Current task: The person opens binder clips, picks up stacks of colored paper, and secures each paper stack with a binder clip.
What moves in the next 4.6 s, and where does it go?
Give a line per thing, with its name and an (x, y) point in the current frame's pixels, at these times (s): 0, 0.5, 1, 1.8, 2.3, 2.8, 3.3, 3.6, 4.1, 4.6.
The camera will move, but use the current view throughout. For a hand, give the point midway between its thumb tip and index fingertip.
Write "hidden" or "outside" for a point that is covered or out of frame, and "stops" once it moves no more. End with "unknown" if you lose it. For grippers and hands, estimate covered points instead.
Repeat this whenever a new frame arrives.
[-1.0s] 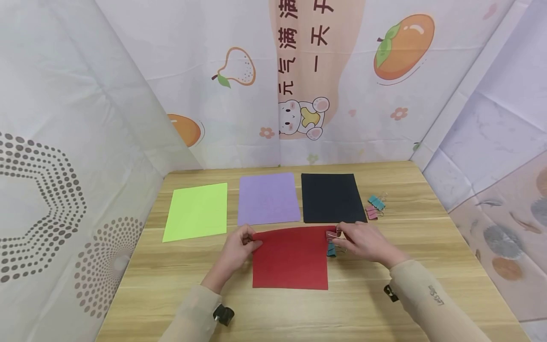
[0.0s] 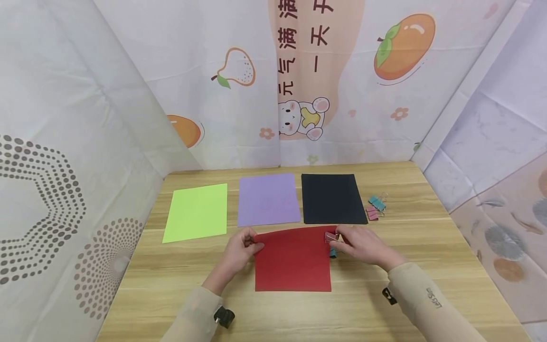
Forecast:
red paper stack: (293, 258) (293, 259) (293, 260) (293, 262) (290, 265) (285, 266) (283, 262) stops
pink binder clip: (330, 237) (330, 238) (329, 239) (329, 241) (327, 245) (321, 244) (316, 241) (313, 240) (308, 239) (307, 239)
left hand: (258, 247) (258, 247) (257, 248) (257, 249) (255, 250) (254, 249) (251, 248) (250, 248) (248, 251) (245, 250)
right hand: (334, 246) (333, 247) (334, 250) (334, 248) (335, 247) (337, 245) (344, 242) (349, 239) (355, 236) (355, 237)

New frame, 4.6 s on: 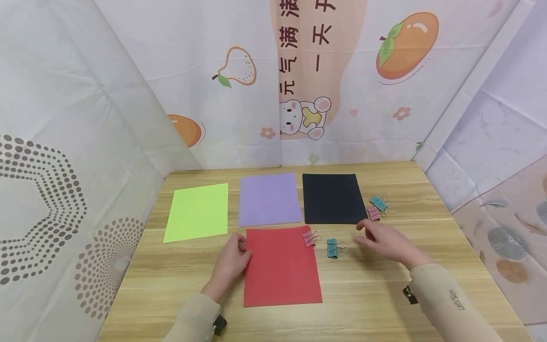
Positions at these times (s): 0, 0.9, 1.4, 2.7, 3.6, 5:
teal binder clip: (332, 248) (332, 248) (332, 248) (334, 250) (340, 254) (346, 249)
right hand: (356, 237) (348, 243) (344, 245) (342, 248) (345, 248) (351, 244)

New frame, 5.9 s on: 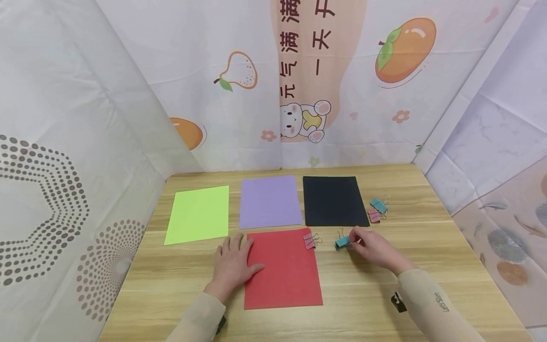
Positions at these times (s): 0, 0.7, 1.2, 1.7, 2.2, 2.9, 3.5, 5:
teal binder clip: (343, 242) (345, 239) (350, 234) (350, 237) stops
right hand: (351, 246) (355, 246) (361, 245) (362, 250) (362, 246) (356, 244) (355, 249) (355, 252)

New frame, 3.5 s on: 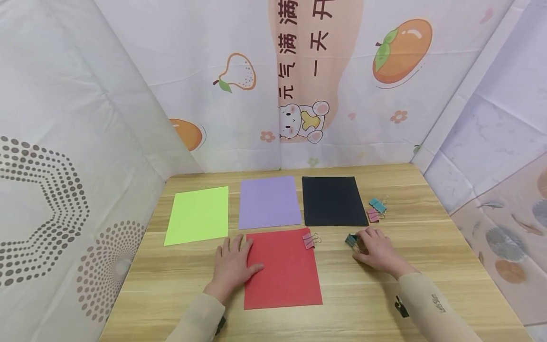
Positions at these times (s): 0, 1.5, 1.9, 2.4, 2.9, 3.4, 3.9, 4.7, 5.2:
left hand: (254, 256) (253, 255) (252, 247) (276, 229) (300, 216) (316, 212) (322, 215) (324, 215) (318, 211)

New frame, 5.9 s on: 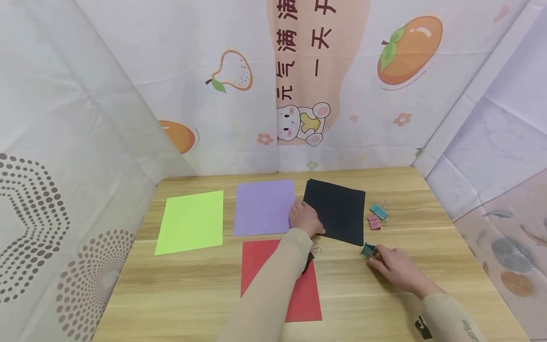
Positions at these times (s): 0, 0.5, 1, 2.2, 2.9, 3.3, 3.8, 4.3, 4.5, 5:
teal binder clip: (368, 251) (367, 251) (368, 251) (365, 250) (364, 242) (362, 238) (361, 234) (360, 231) stops
black paper stack: (334, 211) (334, 211) (341, 214) (335, 215) (320, 202) (312, 196) (312, 197) (312, 202) (312, 203) (315, 206)
left hand: (312, 219) (313, 220) (313, 221) (298, 214) (286, 210) (279, 212) (277, 217) (277, 225) stops
right hand: (372, 264) (372, 264) (373, 263) (370, 262) (369, 254) (367, 251) (366, 246) (364, 243) stops

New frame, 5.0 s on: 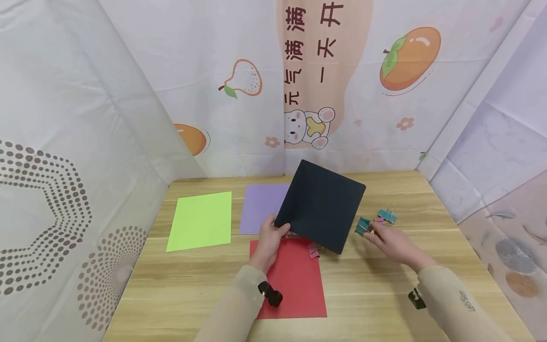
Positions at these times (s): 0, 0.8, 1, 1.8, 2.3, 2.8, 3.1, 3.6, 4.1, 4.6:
teal binder clip: (362, 226) (361, 226) (361, 227) (361, 223) (360, 221) (358, 221) (356, 221) (357, 220) stops
right hand: (368, 238) (368, 238) (367, 238) (368, 235) (368, 233) (366, 233) (364, 232) (363, 231) (361, 228) (357, 223)

